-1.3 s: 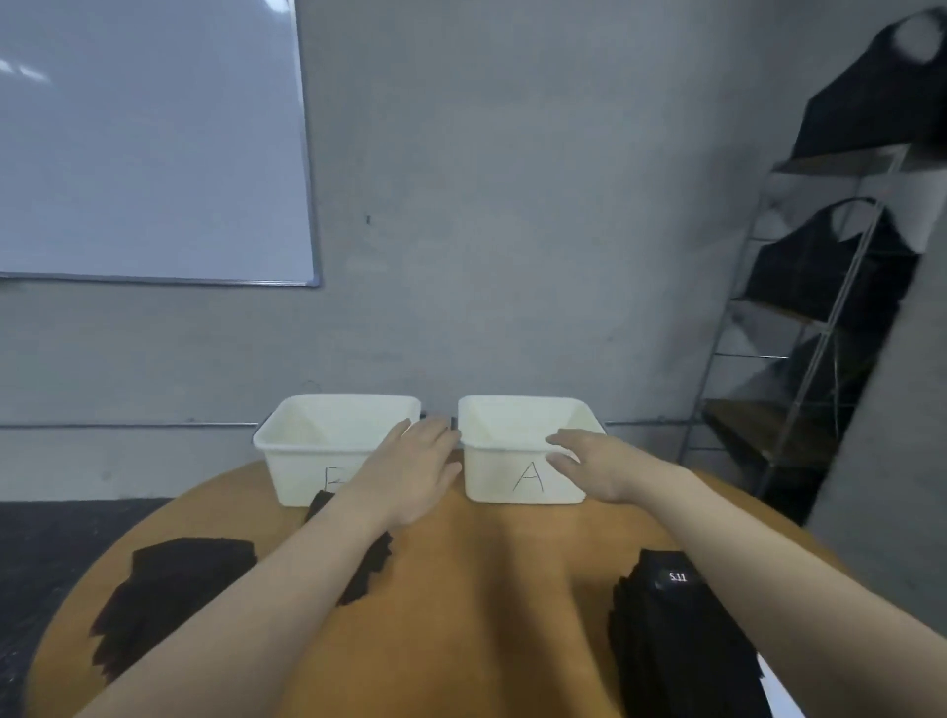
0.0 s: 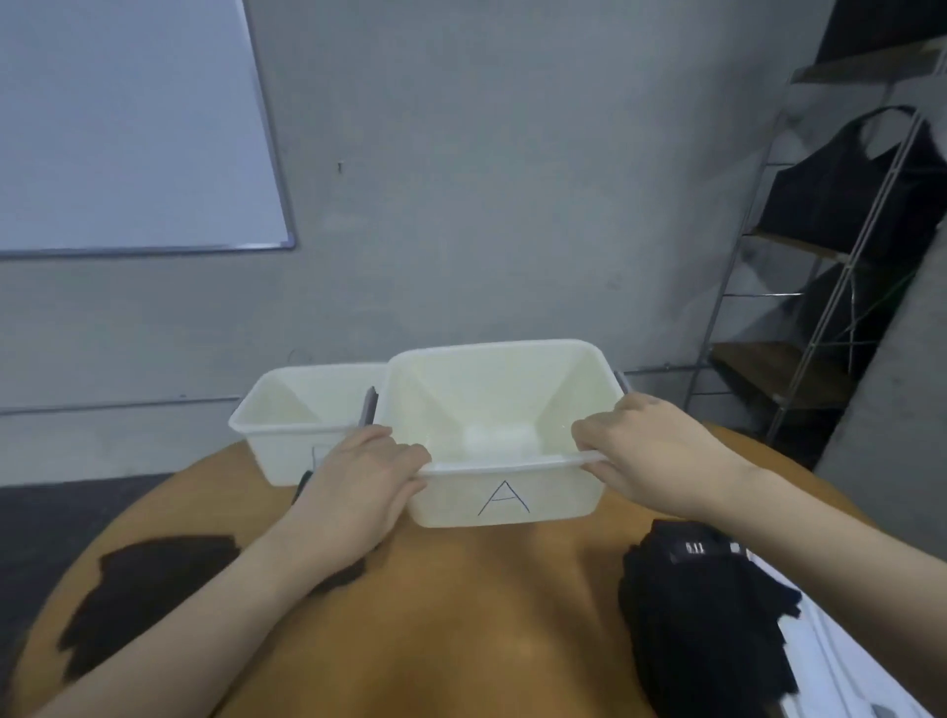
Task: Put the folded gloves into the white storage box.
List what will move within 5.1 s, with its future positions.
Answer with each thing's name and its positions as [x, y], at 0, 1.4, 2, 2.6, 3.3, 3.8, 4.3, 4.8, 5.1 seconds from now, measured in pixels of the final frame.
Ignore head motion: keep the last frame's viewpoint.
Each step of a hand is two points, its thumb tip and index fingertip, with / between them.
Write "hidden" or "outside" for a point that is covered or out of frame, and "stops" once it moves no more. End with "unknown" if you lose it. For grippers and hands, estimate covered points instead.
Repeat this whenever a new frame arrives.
white storage box marked A: [500, 434] [485, 638] [523, 655] stops
bundle of plain black gloves: [148, 592] [148, 592] [148, 592] [135, 613] [93, 637] outside [268, 659] [385, 653] [407, 683]
left hand: [421, 476]/[412, 483] outside [121, 524]/[146, 507] [154, 584]/[182, 555] [117, 622]/[143, 578] outside/[23, 585] [274, 666]/[293, 563] [344, 641]/[350, 571] [344, 649]/[352, 557]
right hand: [584, 454]/[599, 460] outside [211, 575]/[241, 574] [148, 587]/[181, 555] [116, 625]/[150, 592] [17, 657]/[34, 585] [307, 651]/[297, 578] [402, 646]/[384, 601] [403, 679]/[398, 651]

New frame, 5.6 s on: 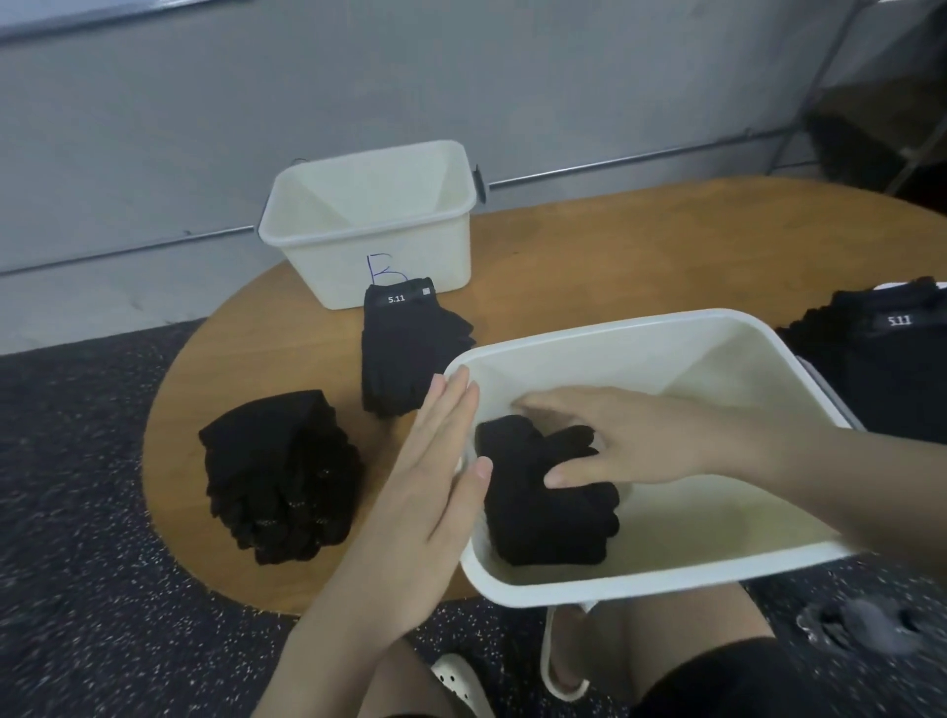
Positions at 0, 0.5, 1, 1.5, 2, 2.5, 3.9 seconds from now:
bundle of plain black gloves: [281, 471] [281, 471] [281, 471] [273, 474] [277, 481] [276, 486] [732, 456]
left hand: [486, 456]/[475, 374] [456, 456]/[457, 381] [225, 411]/[234, 371] [256, 451]/[261, 420] [265, 467]/[254, 446] [270, 472]/[248, 455] [686, 444]/[690, 345]
right hand: [546, 474]/[516, 412] [531, 499]/[495, 448] [296, 422]/[289, 421] [253, 434]/[250, 377] [273, 463]/[282, 436] [281, 474]/[295, 447] [743, 479]/[743, 422]

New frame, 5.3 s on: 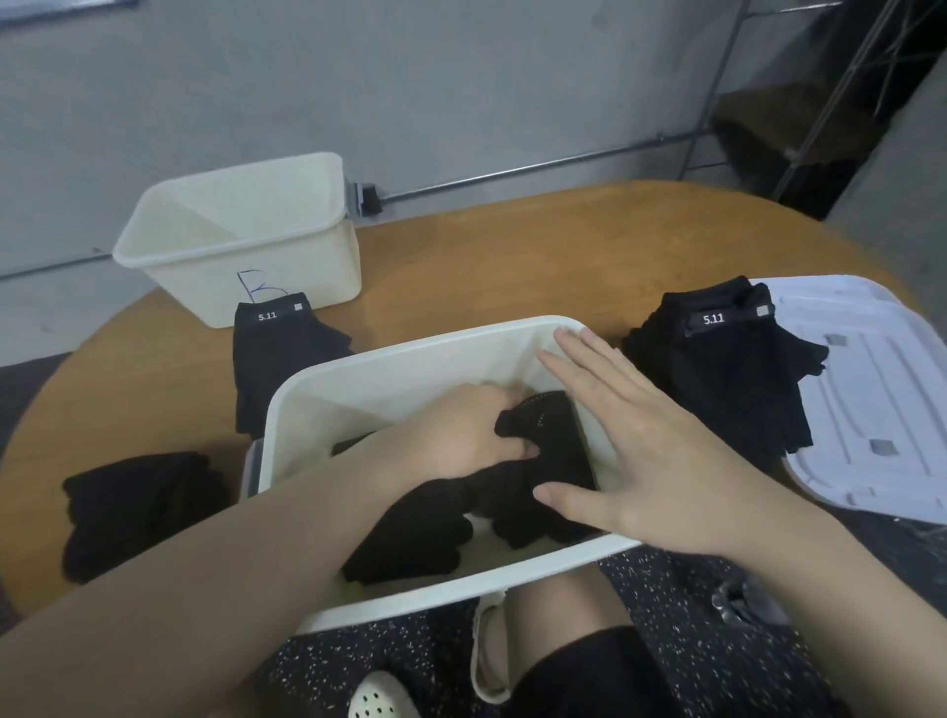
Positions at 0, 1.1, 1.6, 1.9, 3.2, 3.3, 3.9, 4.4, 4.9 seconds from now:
bundle of plain black gloves: [536, 471] [487, 532] [487, 532] [487, 532] [487, 532] [487, 532] hidden hidden hidden
bundle of plain black gloves: [141, 511] [141, 511] [160, 519] [167, 528] [330, 408] [400, 411] [514, 435] [531, 454] [540, 444]
left hand: [537, 444]/[541, 415] outside/[4, 478] [120, 511]/[136, 469] [112, 540]/[136, 504] [217, 576]/[193, 390] [333, 544]/[335, 389] [501, 441]/[530, 415] [543, 429]/[535, 406] [560, 467]/[576, 386]
right hand: [541, 489]/[540, 341] [58, 556]/[79, 448] [155, 512]/[154, 437] [138, 497]/[150, 418] [217, 554]/[221, 463] [326, 546]/[363, 452] [577, 454]/[571, 337] [568, 463]/[568, 338] [566, 472]/[573, 329]

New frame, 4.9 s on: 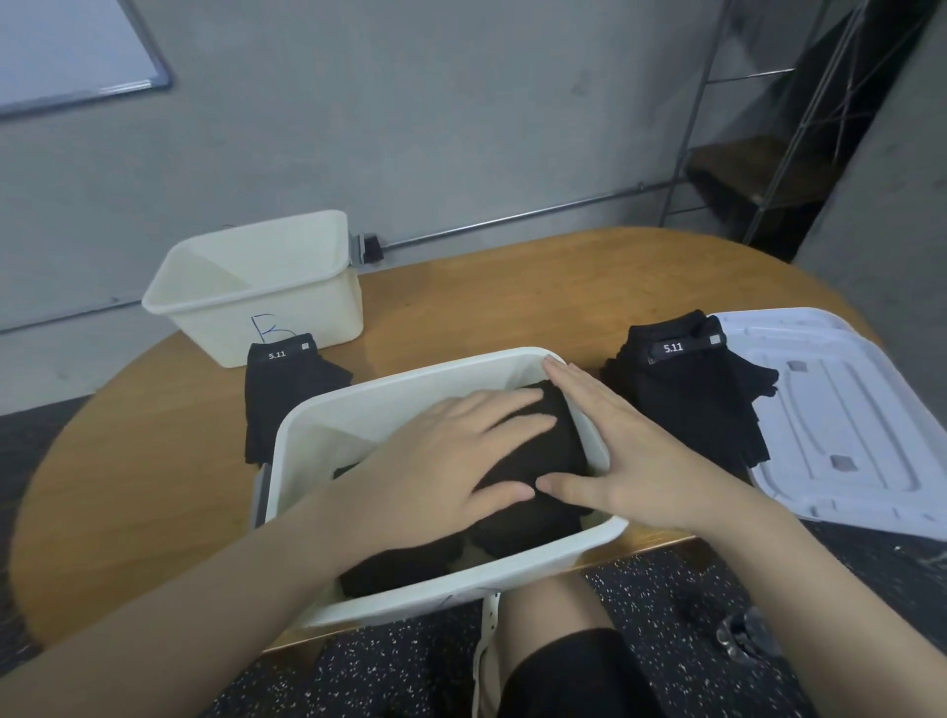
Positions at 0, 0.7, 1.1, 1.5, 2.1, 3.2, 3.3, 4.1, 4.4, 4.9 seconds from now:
white storage box marked A: [441, 486] [441, 486] [436, 486] [247, 556] [100, 488] stops
white storage box marked B: [259, 286] [259, 286] [259, 286] [259, 286] [259, 286] [335, 224] [365, 217] [452, 395] [468, 396] [475, 387]
bundle of plain black gloves: [530, 471] [182, 520] stops
left hand: [534, 480]/[548, 408] [499, 477]/[506, 408] [280, 521]/[295, 447] [60, 585]/[58, 507] outside [277, 254]/[269, 256] [310, 247]/[303, 249] [388, 498]/[378, 494] [398, 524]/[404, 506] [332, 386]/[338, 377]
right hand: [542, 485]/[545, 359] [548, 453]/[577, 351] [527, 442]/[566, 369] [350, 496]/[400, 410] [222, 448]/[264, 392] [404, 225]/[419, 225] [444, 221]/[461, 223] [582, 432]/[588, 436] [614, 444]/[601, 442] [492, 411]/[498, 386]

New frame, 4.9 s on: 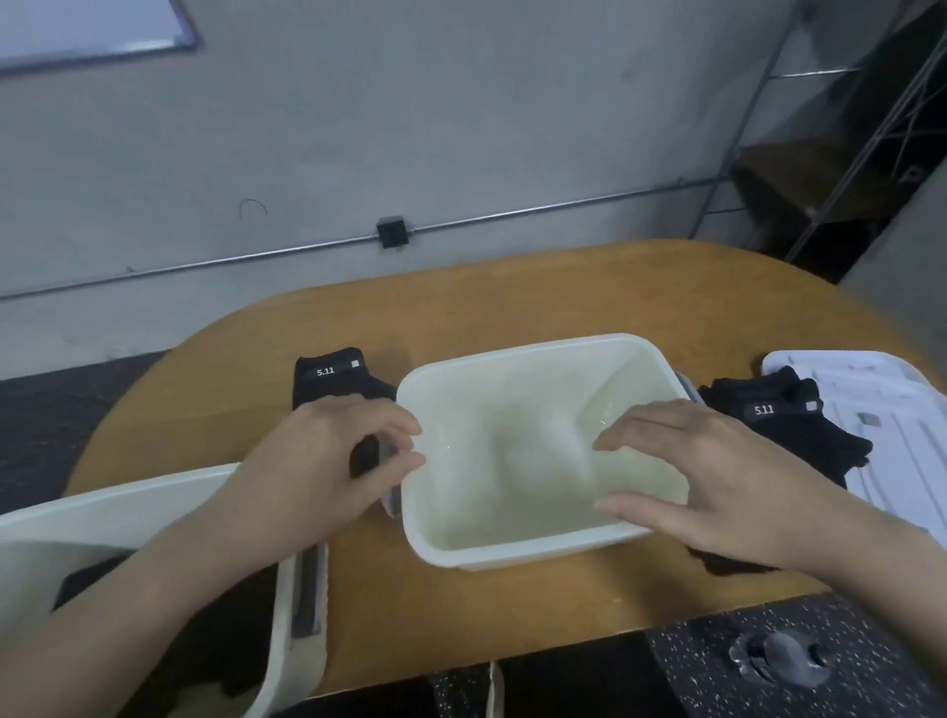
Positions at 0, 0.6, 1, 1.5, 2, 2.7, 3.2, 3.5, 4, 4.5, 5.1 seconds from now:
small stack of black 5.11 gloves: [339, 400] [339, 400] [334, 416] [341, 418] [340, 411] [339, 284] [517, 397] [496, 453] [484, 485] [488, 483] [467, 526]
left hand: [424, 454]/[423, 437] [317, 388]/[303, 342] [336, 407]/[325, 384] [332, 398]/[318, 380] [342, 401]/[350, 385] [337, 302]/[321, 262] [509, 413]/[524, 311] [485, 449]/[509, 359] [441, 423]/[462, 378] [461, 441]/[449, 346] [399, 468]/[431, 385]
right hand: [607, 504]/[592, 455] [374, 336]/[390, 321] [361, 362]/[386, 344] [365, 360]/[393, 350] [363, 362]/[395, 355] [328, 341]/[379, 197] [498, 413]/[517, 341] [481, 458]/[488, 399] [468, 480]/[456, 446] [494, 493]/[471, 427] [533, 497]/[509, 408]

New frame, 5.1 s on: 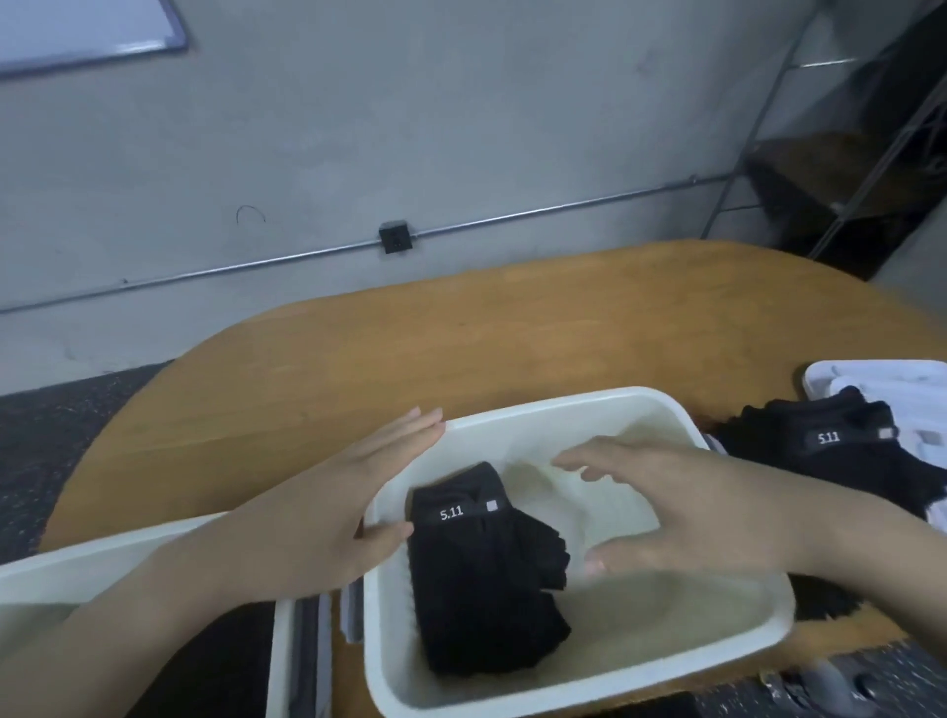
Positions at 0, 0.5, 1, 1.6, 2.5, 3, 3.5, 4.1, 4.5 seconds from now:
thick stack of black 5.11 gloves: [829, 466] [829, 466] [829, 466] [819, 506] [850, 518] [848, 522] [844, 524] outside outside
left hand: [413, 516]/[449, 420] [750, 537]/[762, 429] [859, 454]/[810, 380] [836, 471]/[791, 441] [874, 497]/[835, 431] [892, 502]/[839, 432] [884, 500]/[822, 429] outside outside
right hand: [576, 559]/[539, 445] outside [906, 513]/outside [836, 492]/[867, 440] [848, 505]/[865, 445] [840, 506]/[868, 454] [832, 505]/[873, 460] outside outside

